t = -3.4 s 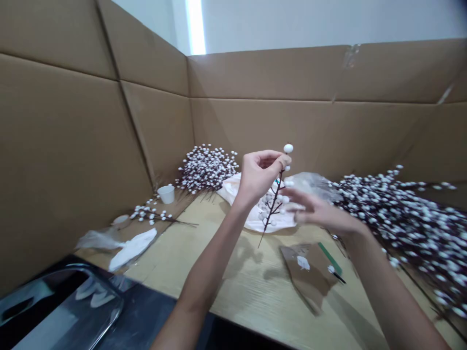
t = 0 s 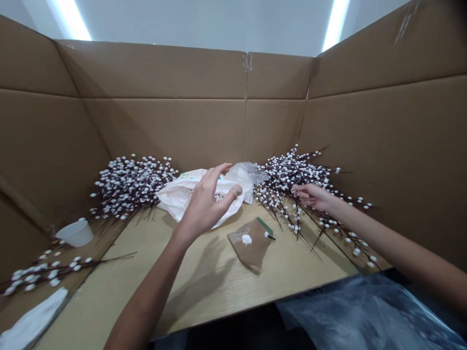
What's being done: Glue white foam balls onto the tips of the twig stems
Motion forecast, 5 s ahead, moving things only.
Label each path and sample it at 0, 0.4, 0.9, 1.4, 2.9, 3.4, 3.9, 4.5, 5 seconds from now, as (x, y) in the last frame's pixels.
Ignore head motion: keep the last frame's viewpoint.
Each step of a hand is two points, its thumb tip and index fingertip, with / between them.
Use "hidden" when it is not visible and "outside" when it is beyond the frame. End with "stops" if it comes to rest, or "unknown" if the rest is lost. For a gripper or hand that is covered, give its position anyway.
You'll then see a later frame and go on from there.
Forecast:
brown twig stem with white foam balls: (298, 197) (294, 200) (246, 182) (231, 190) (204, 192) (213, 191) (225, 204) (219, 200) (220, 202)
left hand: (238, 187)/(233, 168) (238, 189)/(235, 173) (264, 216)/(272, 217) (232, 221)/(239, 219) (229, 222)/(229, 229) (227, 222)/(228, 228) (231, 228)/(230, 229) stops
right hand: (293, 189)/(300, 191) (295, 192)/(306, 197) (253, 217)/(256, 223) (228, 223)/(234, 232) (225, 226)/(228, 222) (236, 215)/(235, 216) (251, 215)/(251, 210) (278, 234)/(277, 234) (276, 215)/(276, 214)

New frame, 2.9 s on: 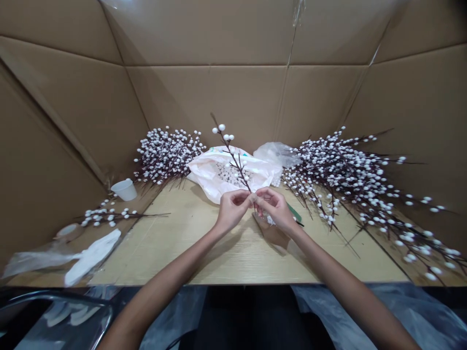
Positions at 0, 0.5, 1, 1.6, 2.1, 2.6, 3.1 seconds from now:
brown twig stem with white foam balls: (235, 162) (243, 163) (253, 179) (246, 174) stops
left hand: (258, 196)/(257, 203) (255, 196)/(255, 202) (258, 203)/(255, 204) (257, 205)/(252, 205) stops
right hand: (254, 199)/(256, 197) (265, 190)/(263, 191) (282, 193)/(280, 188) (307, 217)/(305, 218) (308, 197)/(307, 197) (305, 201)/(304, 202) (304, 202)/(303, 201)

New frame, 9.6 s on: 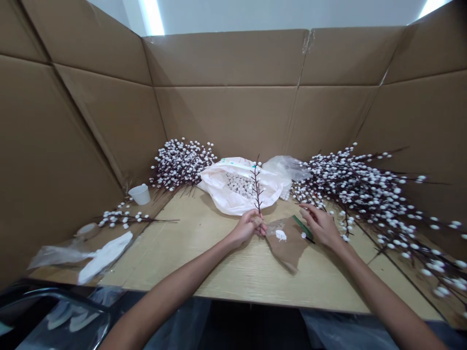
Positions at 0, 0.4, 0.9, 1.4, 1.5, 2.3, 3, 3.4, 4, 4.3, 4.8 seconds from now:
brown twig stem with white foam balls: (258, 189) (255, 186) (254, 181) (261, 182) (263, 183) (268, 186) (266, 182) (259, 182) (261, 183) stops
small black glue applicator stick: (309, 239) (309, 239) (309, 239) (312, 235) (312, 236) (315, 230) (320, 218) (293, 181) (271, 197) stops
right hand: (303, 211)/(298, 207) (304, 209)/(300, 208) (309, 207)/(305, 208) (315, 237)/(315, 238) (315, 240)/(316, 241) (321, 233)/(318, 234) (324, 212)/(322, 214) (293, 182)/(292, 180) (272, 196)/(272, 195) (272, 198)/(271, 196) (272, 200)/(269, 198)

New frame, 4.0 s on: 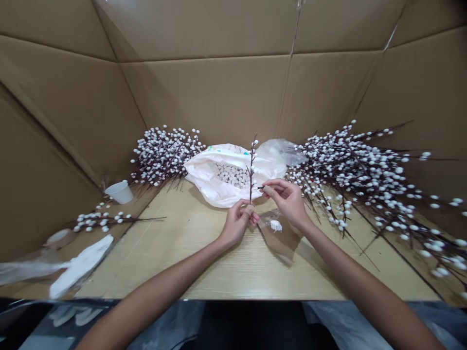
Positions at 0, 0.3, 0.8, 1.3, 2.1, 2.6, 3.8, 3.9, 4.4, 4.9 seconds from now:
brown twig stem with white foam balls: (252, 173) (254, 174) (255, 173) (254, 174) (257, 176) (254, 175) (254, 176) (254, 177) (260, 181) (267, 179)
small black glue applicator stick: (262, 189) (261, 186) (260, 187) (268, 182) (281, 173) (259, 189) (259, 189) (260, 188) (287, 167) (283, 172)
left hand: (256, 206)/(254, 207) (257, 206)/(255, 208) (258, 206)/(256, 208) (258, 207)/(255, 209) (262, 210)/(257, 212) (261, 208)/(254, 212) (262, 209)/(255, 212) (261, 209)/(255, 212) (264, 216)/(259, 216) (265, 222)/(261, 221)
right hand: (264, 187)/(264, 186) (264, 189)/(263, 187) (264, 191)/(260, 189) (272, 183)/(271, 182) (282, 175)/(285, 175) (264, 193)/(259, 190) (267, 194)/(260, 193) (268, 193)/(261, 192) (289, 170)/(288, 169) (286, 172)/(286, 176)

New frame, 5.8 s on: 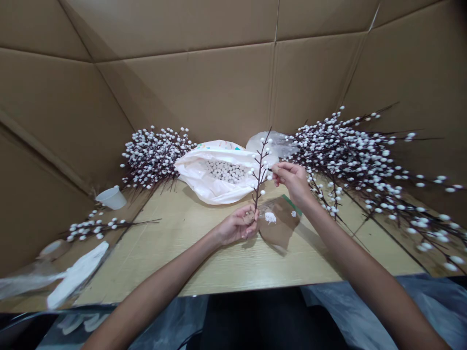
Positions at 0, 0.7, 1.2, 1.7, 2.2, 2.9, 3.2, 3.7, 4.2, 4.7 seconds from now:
brown twig stem with white foam balls: (260, 173) (259, 173) (252, 169) (249, 168) (257, 170) (263, 174) (263, 177) (262, 178) (262, 177) (263, 173)
small black glue applicator stick: (271, 170) (271, 169) (276, 165) (288, 162) (308, 155) (285, 156) (269, 164) (270, 164) (269, 164) (293, 149)
left hand: (256, 219)/(254, 219) (256, 219)/(254, 218) (256, 214)/(254, 214) (249, 204)/(250, 203) (240, 204)/(245, 201) (242, 207)/(248, 198) stops
right hand: (272, 168)/(273, 174) (273, 168)/(274, 170) (278, 165)/(279, 167) (290, 160)/(291, 161) (319, 143)/(319, 143) (289, 160)/(287, 156) (278, 169)/(268, 166) (278, 169)/(269, 166) (279, 170)/(269, 166) (299, 157)/(294, 151)

